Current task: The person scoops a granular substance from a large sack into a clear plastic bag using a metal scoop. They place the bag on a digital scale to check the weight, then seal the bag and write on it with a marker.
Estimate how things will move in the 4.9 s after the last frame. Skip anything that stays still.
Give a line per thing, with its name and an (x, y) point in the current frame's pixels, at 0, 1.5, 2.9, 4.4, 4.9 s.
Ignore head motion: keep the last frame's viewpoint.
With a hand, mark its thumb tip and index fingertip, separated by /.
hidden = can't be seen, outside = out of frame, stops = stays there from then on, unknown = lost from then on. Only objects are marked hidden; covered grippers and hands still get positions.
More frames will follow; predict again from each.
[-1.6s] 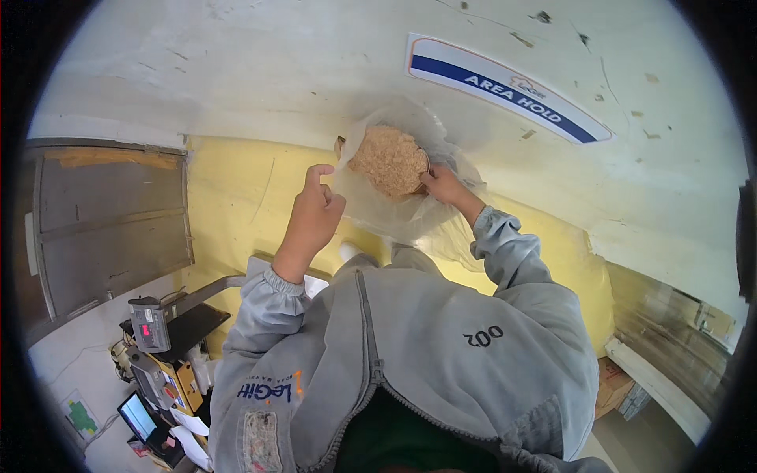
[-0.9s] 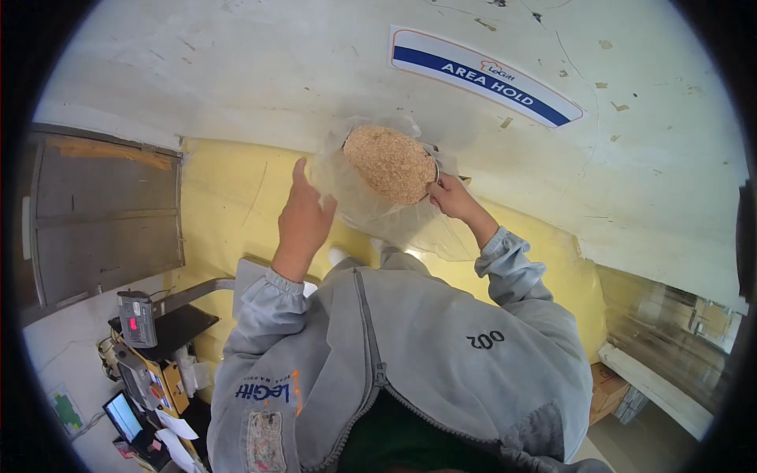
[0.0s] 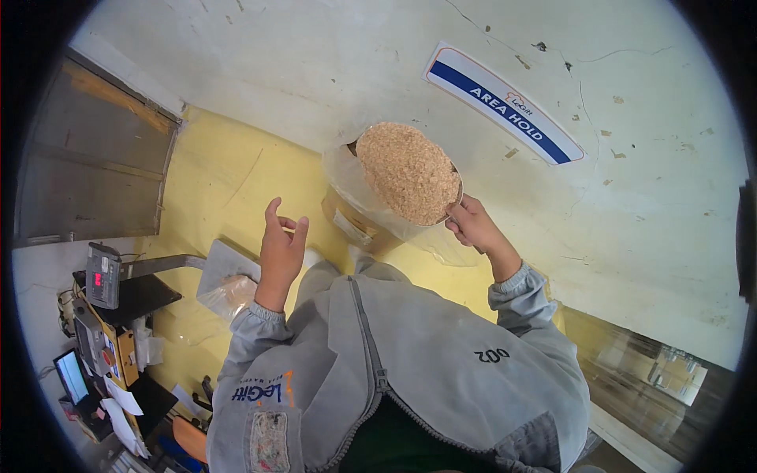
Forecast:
metal scoop: (409, 174) (240, 293) (309, 212) (416, 202) (424, 168)
clear plastic bag of granules: (234, 294) (233, 301) (231, 303) (271, 316) (306, 274)
left hand: (305, 221)/(279, 202) (228, 316)/(240, 324) (266, 323)/(280, 333) (244, 329)/(252, 338) (267, 301)/(274, 314)
right hand: (448, 206)/(446, 211) (259, 286)/(262, 288) (335, 217)/(345, 204) (449, 240)/(467, 217) (404, 167)/(406, 157)

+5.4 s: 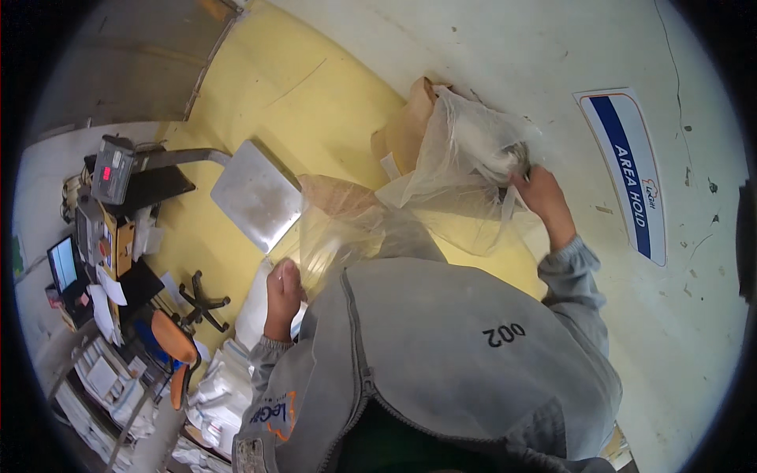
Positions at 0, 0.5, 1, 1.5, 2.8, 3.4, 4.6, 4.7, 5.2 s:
metal scoop: (494, 148) (341, 167) (268, 235) (239, 249) (462, 173) (523, 165) (522, 216) (500, 210) hidden
clear plastic bag of granules: (339, 225) (341, 273) (282, 308) (259, 330) (295, 261) (391, 229) (403, 256) (410, 257) hidden
left hand: (287, 262)/(296, 280) (282, 280)/(289, 296) (242, 330)/(255, 335) (257, 355)/(263, 352) (260, 272)/(264, 267) (389, 212)/(385, 204) (407, 204)/(387, 228) (412, 205)/(392, 228) (420, 218)/(399, 239)
right hand: (511, 179)/(523, 177) (387, 257)/(394, 209) (314, 292)/(325, 275) (283, 274)/(281, 265) (483, 243)/(502, 237) (539, 212)/(556, 206) (543, 269)/(566, 242) (531, 249)/(548, 225) (467, 154)/(472, 154)

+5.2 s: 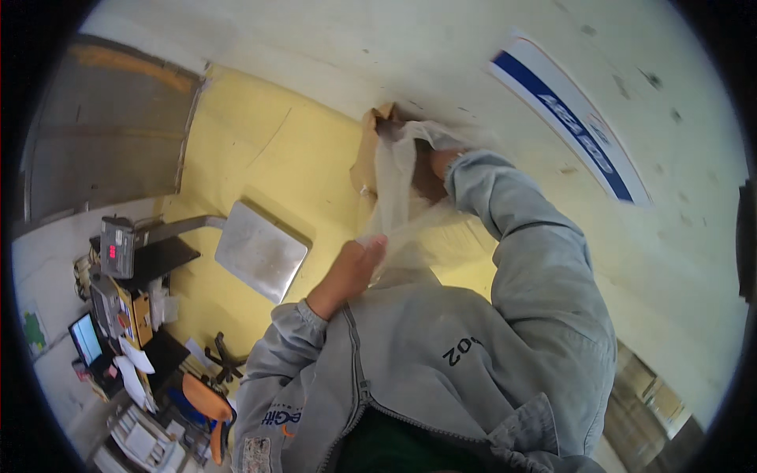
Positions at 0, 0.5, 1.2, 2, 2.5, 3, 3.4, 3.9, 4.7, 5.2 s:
metal scoop: hidden hidden (423, 144) (450, 172) (468, 180) (486, 198) (436, 239) (349, 288) (346, 325) (453, 163)
clear plastic bag of granules: hidden hidden (366, 253) (348, 253) (326, 258) (314, 266) (315, 275) (295, 318) (298, 333) (336, 288)
left hand: (383, 238)/(372, 262) (398, 228)/(390, 256) (376, 254)/(366, 235) (298, 243)/(307, 248) (268, 252)/(274, 243) (252, 252)/(259, 244) (256, 245)/(265, 240) (247, 271)/(254, 266) (269, 308)/(277, 299) (296, 299)/(301, 294)
right hand: (433, 164)/(439, 163) (419, 166)/(424, 164) (454, 162)/(457, 165) (485, 203)/(482, 206) (504, 217)/(500, 224) (524, 240)/(522, 251) (491, 279)/(490, 289) (400, 310)/(407, 313) (391, 343)/(401, 321) (485, 174)/(488, 170)

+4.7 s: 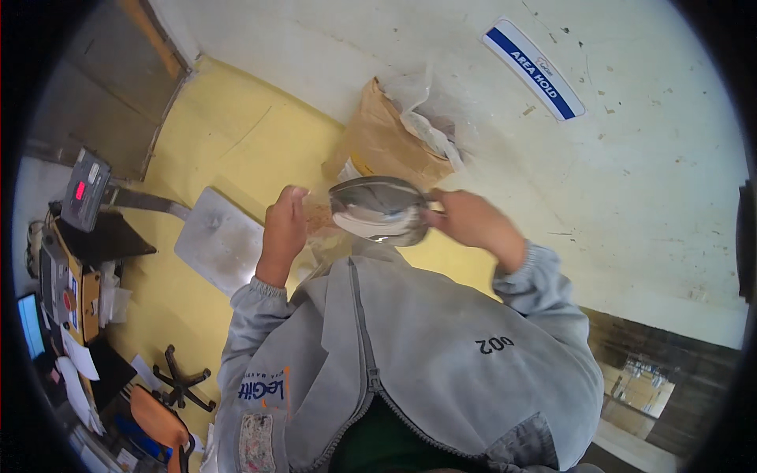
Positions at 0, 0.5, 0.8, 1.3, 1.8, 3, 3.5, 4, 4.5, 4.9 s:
metal scoop: (380, 210) (446, 113) hidden hidden hidden (433, 115) (436, 124) (457, 119) (470, 123) (430, 158)
clear plastic bag of granules: (322, 231) (352, 204) (351, 200) (344, 190) (352, 185) (369, 176) (349, 176) (357, 169) (354, 171) (348, 180)
left hand: (299, 190)/(303, 192) (313, 207)/(314, 210) (319, 231)/(323, 244) (329, 230)/(335, 241) (320, 215)/(325, 227) (317, 168)/(323, 180) (299, 172)/(304, 182) (296, 165)/(302, 174) (304, 159)/(308, 169) (308, 153)/(312, 160)
right hand: (431, 213)/(434, 198) (470, 119)/(470, 120) (405, 131)/(408, 131) (409, 139)/(412, 140) (392, 143)/(392, 144) (462, 136)/(458, 136) (467, 145)/(463, 147) (488, 144)/(485, 153) (508, 149)/(507, 159) (478, 175)/(479, 185)

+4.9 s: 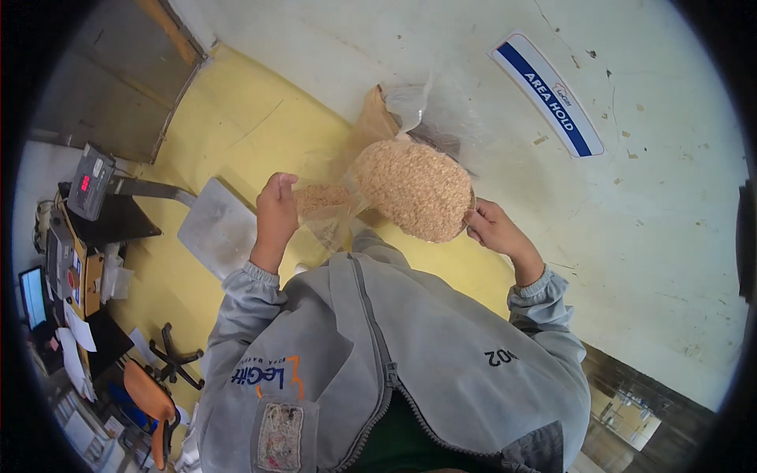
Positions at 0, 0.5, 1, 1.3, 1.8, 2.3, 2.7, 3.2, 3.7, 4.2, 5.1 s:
metal scoop: (415, 189) (336, 215) (398, 234) (492, 151) hidden hidden hidden (424, 130) (430, 141) (448, 149) (460, 176)
clear plastic bag of granules: (326, 206) (321, 237) (323, 246) (339, 231) (333, 210) (331, 212) (334, 211) (368, 201) (364, 218) (348, 215) (341, 220)
left hand: (286, 177)/(292, 182) (295, 199)/(301, 200) (303, 215)/(307, 217) (303, 224)/(308, 228) (318, 261)/(319, 268) (320, 250)/(324, 259) (306, 248)/(312, 256) (311, 216)/(317, 226) (303, 217)/(308, 225) (288, 216)/(296, 224) (287, 210)/(297, 213)
right hand: (465, 213)/(466, 224) (361, 218)/(366, 212) (454, 250)/(462, 241) (527, 174)/(532, 169) (414, 142)/(417, 141) (416, 153)/(422, 150) (409, 152)/(415, 153) (452, 143)/(455, 145) (460, 166)/(458, 164) (476, 178)/(473, 183) (504, 205)/(502, 215)

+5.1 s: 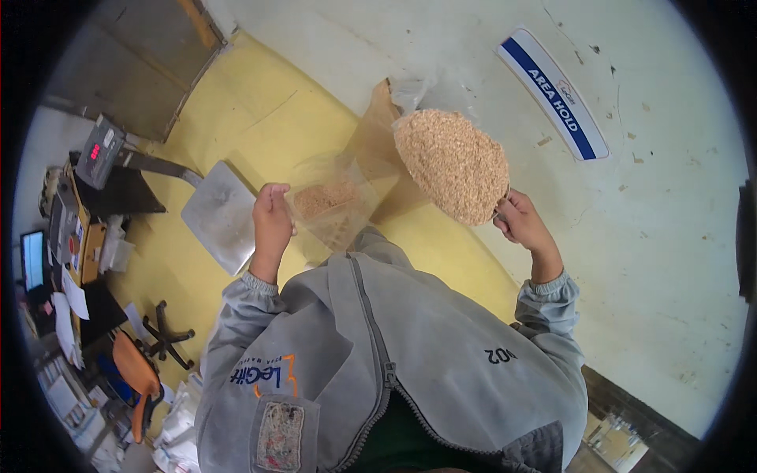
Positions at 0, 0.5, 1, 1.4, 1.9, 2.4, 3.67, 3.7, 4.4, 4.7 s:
metal scoop: (453, 167) (327, 206) (341, 233) (462, 225) (460, 144) hidden (435, 124) (436, 126) (449, 143) (458, 146)
clear plastic bag of granules: (330, 202) (303, 240) (299, 243) (348, 227) (353, 211) (326, 221) (342, 174) (344, 175) (343, 191) (335, 189)
left hand: (278, 186)/(288, 191) (261, 204)/(271, 205) (275, 219)/(281, 216) (294, 196)/(292, 202) (309, 218)/(306, 224) (322, 270)/(315, 281) (286, 169)/(282, 182) (286, 166)/(282, 180) (277, 171)/(273, 185) (276, 170)/(272, 184)
right hand: (496, 200)/(494, 210) (364, 213)/(373, 211) (377, 255)/(382, 246) (479, 276)/(484, 261) (481, 162)/(485, 159) (419, 144)/(422, 140) (462, 146)/(462, 148) (463, 149)/(462, 150) (475, 173)/(474, 179) (485, 178)/(482, 183)

